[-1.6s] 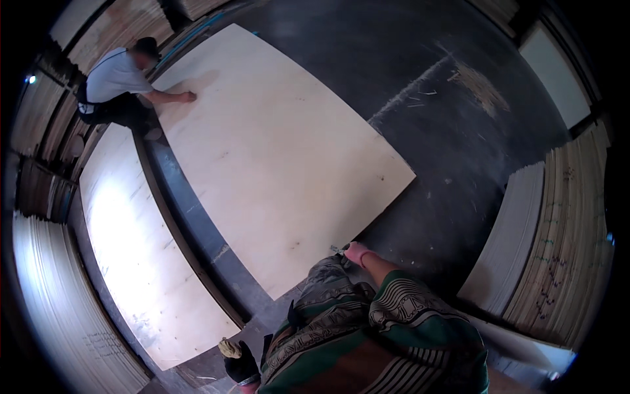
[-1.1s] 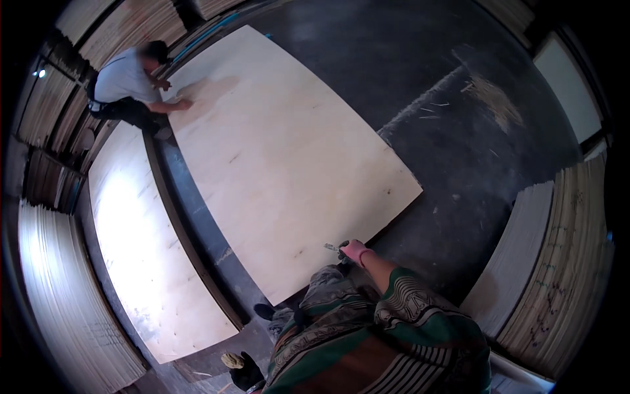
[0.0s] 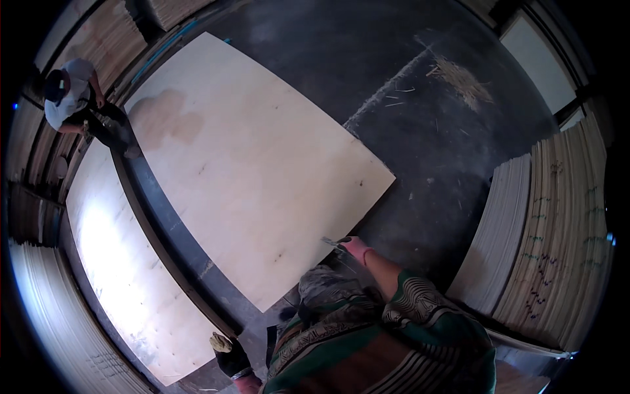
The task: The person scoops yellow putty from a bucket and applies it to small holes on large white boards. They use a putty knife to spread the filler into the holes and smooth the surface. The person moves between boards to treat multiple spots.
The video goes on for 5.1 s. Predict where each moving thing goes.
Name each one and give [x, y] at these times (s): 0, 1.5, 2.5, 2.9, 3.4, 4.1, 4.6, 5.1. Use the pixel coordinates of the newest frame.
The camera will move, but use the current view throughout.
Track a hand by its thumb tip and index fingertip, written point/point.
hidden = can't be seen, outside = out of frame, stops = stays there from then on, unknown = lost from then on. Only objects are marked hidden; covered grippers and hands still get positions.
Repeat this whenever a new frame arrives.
lump of yellow putty: [220, 343] [378, 168] [371, 160] [401, 208] [398, 217] [384, 309] [307, 364] [237, 381]
narrow metal putty knife: [333, 243] [406, 167] [395, 165] [363, 140] [398, 197] [368, 216] [302, 266] outside
left hand: [228, 340]/[215, 332] [373, 168]/[371, 169] [371, 161]/[368, 163] [398, 209]/[396, 211] [396, 221]/[394, 221] [385, 313]/[381, 313] [315, 366]/[310, 363] [235, 389]/[229, 383]
right hand: [339, 244]/[338, 245] [408, 165]/[405, 169] [403, 164]/[401, 165] [365, 144]/[363, 139] [398, 199]/[395, 196] [370, 213]/[371, 215] [309, 262]/[312, 263] [210, 392]/outside

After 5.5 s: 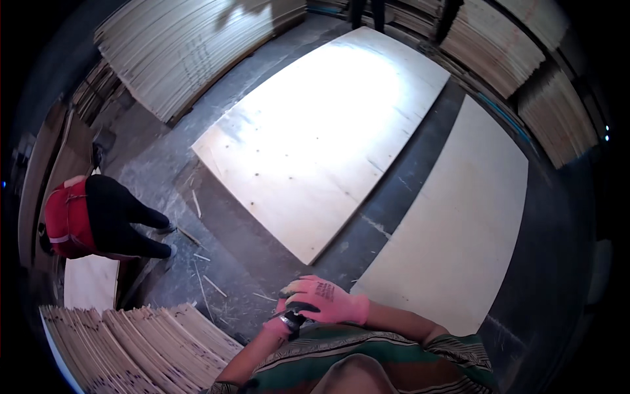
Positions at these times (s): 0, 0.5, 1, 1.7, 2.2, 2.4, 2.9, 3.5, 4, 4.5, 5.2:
lump of yellow putty: [328, 309] [221, 235] [138, 182] [158, 114] [180, 126] [187, 126] [198, 133] [190, 133] [168, 93] [143, 58] [115, 19]
narrow metal putty knife: [377, 268] [343, 191] [162, 159] [180, 106] [210, 186] [212, 181] [214, 180] [204, 183] [186, 146] [172, 126] [162, 139]
large pale plywood board: [320, 128] [320, 128] [320, 128] [320, 128] [320, 128] [320, 128] [320, 128] [250, 116] [249, 72] [235, 54] [227, 47]
left hand: [310, 300]/[313, 289] [214, 238]/[221, 228] [134, 181]/[139, 177] [155, 113]/[160, 112] [177, 124]/[182, 125] [184, 124]/[188, 126] [195, 131]/[199, 132] [187, 130]/[191, 132] [167, 91]/[169, 90] [141, 57]/[146, 52] [113, 41]/[123, 19]
right hand: [305, 310]/[291, 303] [345, 201]/[337, 200] [163, 166]/[162, 159] [174, 117]/[177, 111] [208, 185]/[209, 185] [210, 181]/[211, 181] [212, 179]/[213, 179] [203, 182]/[206, 183] [183, 146]/[184, 144] [167, 129]/[169, 125] [156, 153]/[161, 144]

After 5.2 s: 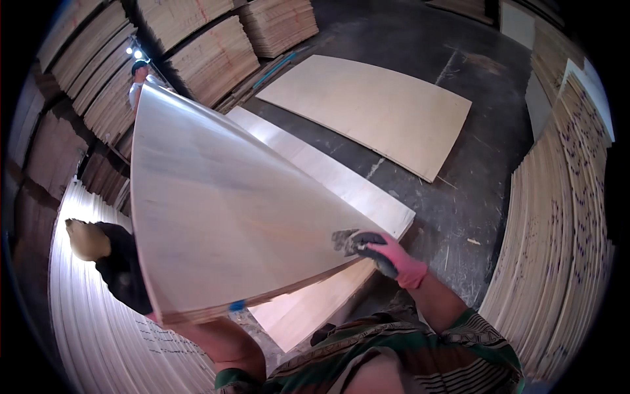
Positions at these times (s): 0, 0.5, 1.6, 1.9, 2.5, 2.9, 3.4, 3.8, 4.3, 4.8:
lump of yellow putty: [87, 240] [233, 11] [407, 165] [432, 184] [408, 202] [409, 202] [361, 169] [374, 145] [379, 128] [321, 172]
narrow metal putty knife: [345, 239] [397, 168] [444, 126] [444, 149] [462, 175] [477, 183] [476, 186] [476, 161] [497, 180] [454, 176]
large pale plywood board: [222, 187] [261, 123] [384, 90] [384, 105] [361, 150] stops
left hand: [131, 280]/[102, 230] [256, 42]/[238, 16] [413, 166]/[404, 163] [444, 184]/[436, 187] [416, 202]/[408, 202] [415, 201]/[408, 200] [368, 173]/[363, 165] [383, 150]/[372, 142] [387, 132]/[377, 124] [329, 174]/[322, 167]
right hand: [364, 247]/[352, 239] [407, 172]/[397, 174] [448, 130]/[445, 129] [447, 147]/[445, 148] [465, 178]/[462, 179] [477, 179]/[475, 181] [476, 183]/[472, 187] [480, 162]/[476, 164] [496, 177]/[493, 179] [459, 176]/[456, 177]

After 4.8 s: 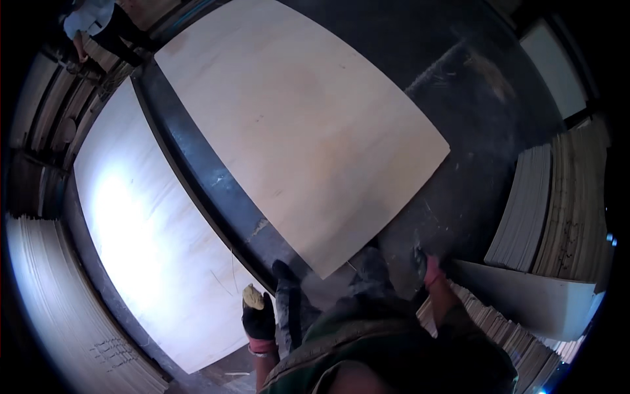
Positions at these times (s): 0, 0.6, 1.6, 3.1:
lump of yellow putty: [253, 296] [174, 284] [173, 294] [200, 282]
narrow metal putty knife: [417, 246] [362, 288] [360, 304] [373, 286]
left hand: [265, 297]/[253, 288] [187, 287]/[173, 272] [183, 300]/[172, 287] [209, 289]/[201, 276]
right hand: [422, 249]/[419, 247] [367, 286]/[361, 285] [361, 298]/[357, 301] [375, 284]/[369, 283]

